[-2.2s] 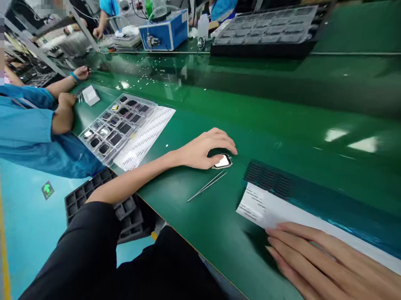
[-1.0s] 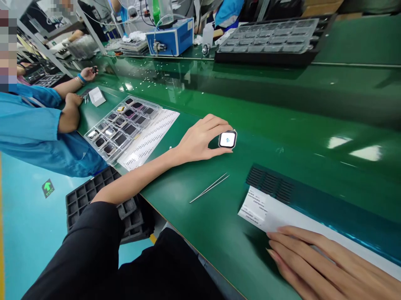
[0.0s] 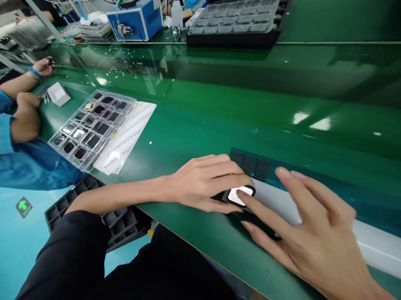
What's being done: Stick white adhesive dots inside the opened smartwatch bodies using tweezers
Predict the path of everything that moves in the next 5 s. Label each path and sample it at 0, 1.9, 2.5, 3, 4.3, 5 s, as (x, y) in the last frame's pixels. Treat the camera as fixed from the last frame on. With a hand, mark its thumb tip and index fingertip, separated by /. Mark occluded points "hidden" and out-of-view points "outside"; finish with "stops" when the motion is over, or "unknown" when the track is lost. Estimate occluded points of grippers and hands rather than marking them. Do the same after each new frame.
smartwatch body: (240, 196) (223, 135) (222, 142) (224, 144) (214, 141) (215, 137)
left hand: (249, 210)/(249, 186) (228, 150)/(221, 126) (226, 153)/(223, 133) (226, 156)/(219, 135) (225, 135)/(216, 136) (228, 141)/(224, 133)
right hand: (243, 213)/(234, 191) (219, 130)/(229, 145) (207, 139)/(222, 152) (206, 144)/(221, 152) (211, 133)/(218, 150) (212, 129)/(220, 149)

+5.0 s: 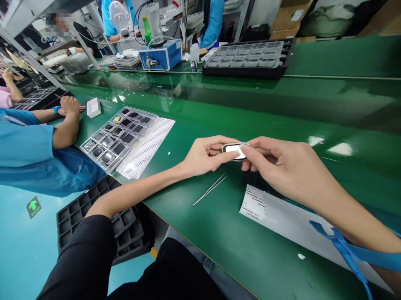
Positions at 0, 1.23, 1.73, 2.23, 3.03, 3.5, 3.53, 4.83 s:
smartwatch body: (235, 152) (237, 157) (238, 151) (243, 158) (241, 154) (239, 150) (239, 150) (242, 155)
left hand: (248, 156)/(242, 149) (242, 169)/(241, 146) (243, 166)/(242, 142) (245, 170)/(247, 148) (244, 165)/(244, 146) (249, 170)/(237, 146) stops
right hand: (236, 144)/(239, 163) (234, 147)/(242, 162) (244, 140)/(244, 158) (247, 139)/(249, 163) (232, 147)/(241, 161) (243, 137)/(235, 148) (242, 139)/(235, 149) (241, 149)/(251, 126)

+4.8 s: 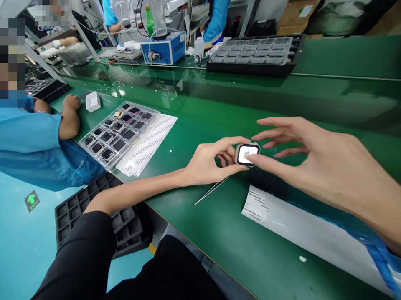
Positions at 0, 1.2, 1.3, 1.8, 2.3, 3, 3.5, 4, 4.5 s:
smartwatch body: (247, 155) (244, 148) (245, 149) (242, 152) (251, 157) (242, 152) (241, 153) (242, 145) (248, 148)
left hand: (253, 172)/(250, 145) (252, 164)/(246, 138) (252, 165)/(244, 138) (255, 171)/(229, 144) (255, 176)/(240, 153) (247, 165)/(248, 142) (243, 162)/(250, 138) (243, 155)/(248, 140) (242, 154)/(251, 137)
right hand: (248, 149)/(257, 125) (246, 147)/(257, 116) (242, 149)/(248, 124) (243, 140)/(224, 145) (254, 134)/(242, 137) (234, 145)/(231, 139) (241, 142)/(232, 140) (236, 147)/(235, 147) (248, 137)/(233, 144)

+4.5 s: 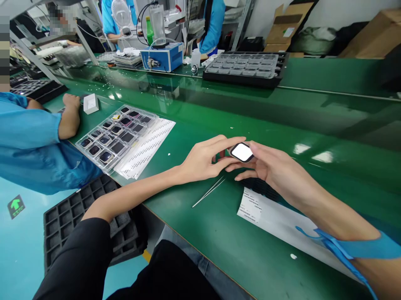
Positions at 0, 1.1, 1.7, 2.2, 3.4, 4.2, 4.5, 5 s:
smartwatch body: (242, 152) (241, 155) (242, 157) (243, 155) (243, 156) (235, 151) (247, 158) (248, 162)
left hand: (238, 158)/(246, 143) (239, 166)/(246, 146) (234, 164)/(250, 147) (235, 164)/(251, 145) (231, 161)/(252, 145) (242, 163)/(228, 144) (247, 169)/(243, 148) (249, 172)/(242, 154)
right hand: (243, 142)/(229, 149) (236, 148)/(230, 135) (245, 148)/(230, 137) (246, 145)/(231, 135) (232, 156)/(225, 142) (238, 150)/(225, 144) (247, 145)/(240, 160) (249, 145)/(241, 162)

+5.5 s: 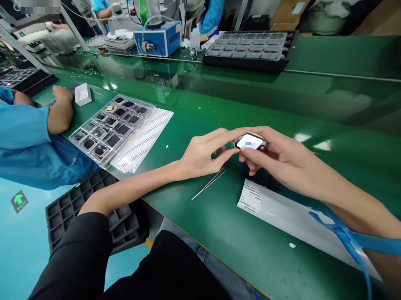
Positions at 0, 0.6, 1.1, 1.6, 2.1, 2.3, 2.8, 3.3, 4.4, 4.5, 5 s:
smartwatch body: (250, 142) (239, 140) (240, 142) (241, 144) (242, 146) (241, 146) (239, 139) (243, 143) (244, 149) (244, 149) (249, 147)
left hand: (238, 148)/(249, 133) (237, 153)/(247, 129) (233, 148)/(252, 132) (234, 150)/(251, 135) (232, 150)/(252, 138) (239, 151)/(251, 136) (241, 149)/(246, 130) (230, 149)/(246, 135) (240, 157)/(248, 134) (240, 156)/(247, 134) (248, 162)/(246, 135)
right hand: (241, 146)/(232, 141) (226, 154)/(222, 129) (247, 134)/(228, 145) (241, 138)/(231, 150) (231, 144)/(227, 150) (252, 135)/(227, 149) (251, 133)/(225, 140) (229, 149)/(223, 147) (247, 134)/(238, 148) (249, 133)/(238, 148) (256, 131)/(239, 140)

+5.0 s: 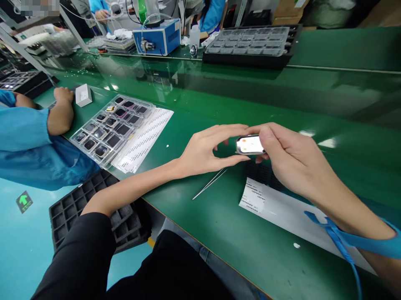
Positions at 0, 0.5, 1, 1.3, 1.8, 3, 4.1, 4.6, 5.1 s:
smartwatch body: (251, 145) (255, 160) (253, 158) (249, 146) (248, 141) (246, 139) (245, 146) stops
left hand: (250, 160)/(248, 133) (256, 180)/(253, 146) (256, 177)/(256, 145) (254, 165)/(250, 134) (242, 158)/(250, 130) (242, 150)/(247, 129) (229, 158)/(263, 138) stops
right hand: (258, 129)/(240, 138) (259, 135)/(249, 139) (265, 131)/(238, 140) (268, 128)/(239, 141) (237, 148)/(240, 138) (239, 138)/(230, 129) (229, 153)/(232, 124) stops

